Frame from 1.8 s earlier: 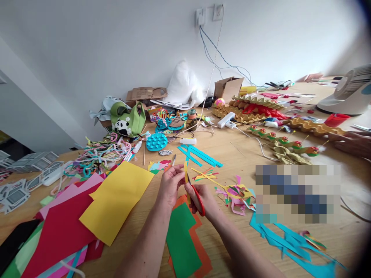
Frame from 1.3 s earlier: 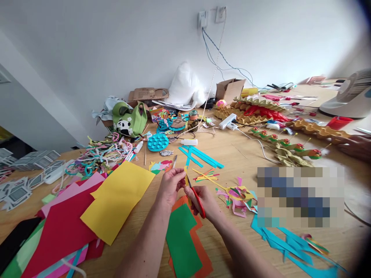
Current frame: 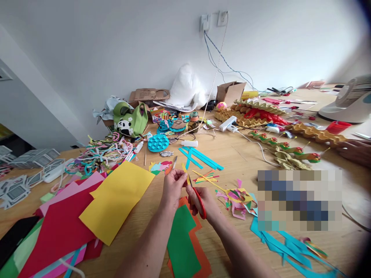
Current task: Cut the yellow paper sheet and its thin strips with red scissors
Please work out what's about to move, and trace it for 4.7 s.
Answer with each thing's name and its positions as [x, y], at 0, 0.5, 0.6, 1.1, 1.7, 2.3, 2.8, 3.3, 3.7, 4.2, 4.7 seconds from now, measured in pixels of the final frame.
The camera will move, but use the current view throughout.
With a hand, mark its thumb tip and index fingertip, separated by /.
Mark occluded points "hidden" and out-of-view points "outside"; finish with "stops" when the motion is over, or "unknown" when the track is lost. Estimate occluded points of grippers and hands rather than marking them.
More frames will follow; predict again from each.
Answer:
red-handled scissors: [198, 198] [198, 198] [197, 198] [197, 197] [198, 198] [197, 198] [200, 196] [200, 195] [198, 194] [199, 194] [205, 188]
thin yellow paper strip: [185, 174] [186, 173] [186, 173] [186, 174] [187, 175] [187, 175] [187, 176] [181, 176] [172, 176] [176, 177] [171, 174]
left hand: [188, 173]/[185, 174] [188, 173]/[185, 174] [188, 173]/[185, 174] [188, 173]/[185, 175] [190, 174]/[187, 176] [190, 174]/[187, 176] [189, 174]/[186, 175] [181, 170]/[178, 167] [167, 165]/[166, 164] [171, 165]/[173, 166] [160, 163]/[160, 162]
right hand: [184, 187]/[190, 202] [184, 186]/[192, 203] [184, 186]/[192, 203] [184, 187]/[192, 203] [185, 185]/[191, 203] [184, 186]/[192, 203] [187, 184]/[193, 198] [184, 191]/[191, 196] [184, 194]/[191, 199] [184, 192]/[191, 200] [192, 184]/[192, 192]

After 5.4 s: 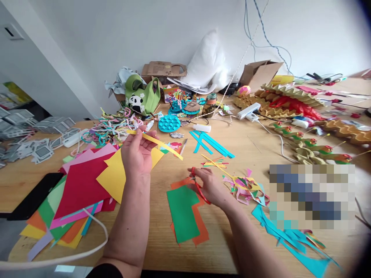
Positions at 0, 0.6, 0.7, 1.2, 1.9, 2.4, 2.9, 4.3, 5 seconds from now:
red-handled scissors: [198, 187] [204, 206] [217, 188] [207, 160] [233, 206] [223, 202] [223, 204] [228, 207] [234, 186]
thin yellow paper strip: [157, 141] [164, 152] [167, 159] [172, 176] [208, 186] [201, 188] [201, 191] [205, 191] [205, 181]
stacked green and orange paper sheets: [185, 212] [180, 232] [183, 226] stops
left hand: [141, 129]/[146, 127] [160, 136]/[164, 136] [173, 143]/[175, 145] [197, 160]/[194, 167] [224, 179]/[223, 181] [218, 179]/[217, 183] [218, 182]/[219, 187] [223, 186]/[222, 188] [214, 180]/[213, 181]
right hand: [189, 184]/[190, 178] [192, 201]/[193, 195] [199, 184]/[199, 179] [192, 157]/[197, 158] [223, 186]/[216, 200] [211, 185]/[211, 201] [211, 189]/[214, 205] [214, 192]/[219, 210] [216, 178]/[220, 179]

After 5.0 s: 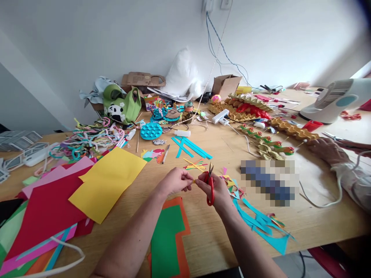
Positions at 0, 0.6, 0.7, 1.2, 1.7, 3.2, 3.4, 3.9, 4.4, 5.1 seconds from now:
red-handled scissors: [210, 185] [188, 146] [188, 149] [186, 170] [188, 174] [193, 176] [180, 178] [184, 180] stops
thin yellow paper strip: [187, 184] [167, 149] [164, 149] [157, 155] [157, 155] [161, 155] [159, 155] [162, 158] stops
left hand: [194, 182]/[193, 183] [173, 150]/[178, 154] [171, 149]/[169, 144] [169, 154]/[163, 146] [168, 154]/[162, 150] [176, 157]/[171, 152] [171, 155]/[167, 152] [177, 159]/[171, 155] stops
right hand: [195, 180]/[200, 180] [172, 146]/[178, 147] [173, 147]/[179, 149] [175, 159]/[176, 169] [178, 164]/[177, 181] [184, 166]/[186, 176] [171, 168]/[173, 180] [174, 169]/[177, 183] [173, 170]/[178, 183] [172, 171]/[178, 184]

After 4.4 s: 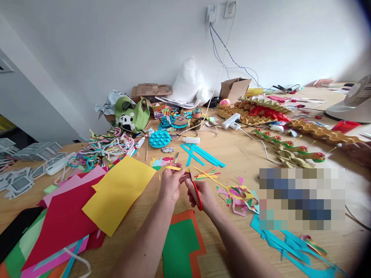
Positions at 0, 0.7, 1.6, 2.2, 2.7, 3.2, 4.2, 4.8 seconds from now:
red-handled scissors: [196, 192] [195, 192] [192, 195] stops
thin yellow paper strip: [171, 168] [170, 169] [167, 173] [168, 174] [167, 175] [168, 175] [166, 180] [166, 183]
left hand: [186, 170]/[181, 165] [185, 170]/[179, 166] [181, 175]/[174, 170] [182, 177]/[175, 170] [180, 175]/[173, 171] [180, 176]/[172, 169] [182, 178]/[175, 175] [183, 179]/[178, 180]
right hand: [183, 181]/[189, 195] [182, 182]/[189, 196] [178, 186]/[187, 201] [179, 186]/[187, 201] [178, 187]/[187, 201] [178, 186]/[187, 202] [179, 187]/[183, 203] [180, 184]/[185, 200]

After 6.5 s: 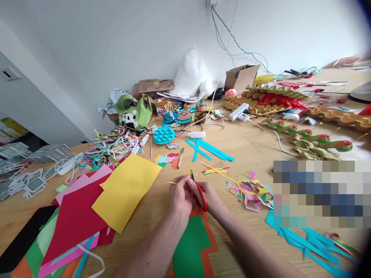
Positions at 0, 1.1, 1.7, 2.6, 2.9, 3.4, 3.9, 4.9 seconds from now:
thin yellow paper strip: [172, 182] [173, 183] [169, 172] [173, 172] [174, 172] [173, 172] [172, 171] [168, 178]
left hand: [189, 176]/[185, 179] [189, 176]/[185, 178] [186, 174]/[179, 171] [188, 174]/[181, 172] [188, 175]/[181, 172] [187, 174]/[181, 172] [185, 172]/[181, 171] [188, 175]/[182, 176]

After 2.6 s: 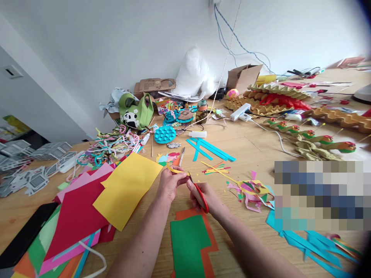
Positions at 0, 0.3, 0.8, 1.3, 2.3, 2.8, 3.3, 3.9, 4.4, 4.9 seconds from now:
thin yellow paper strip: [174, 171] [175, 171] [174, 171] [173, 169] [169, 177] [169, 178] [171, 179] [170, 179] [169, 183] [168, 183]
left hand: [189, 174]/[182, 171] [189, 174]/[182, 171] [188, 174]/[182, 171] [186, 171]/[182, 170] [189, 174]/[183, 175] stops

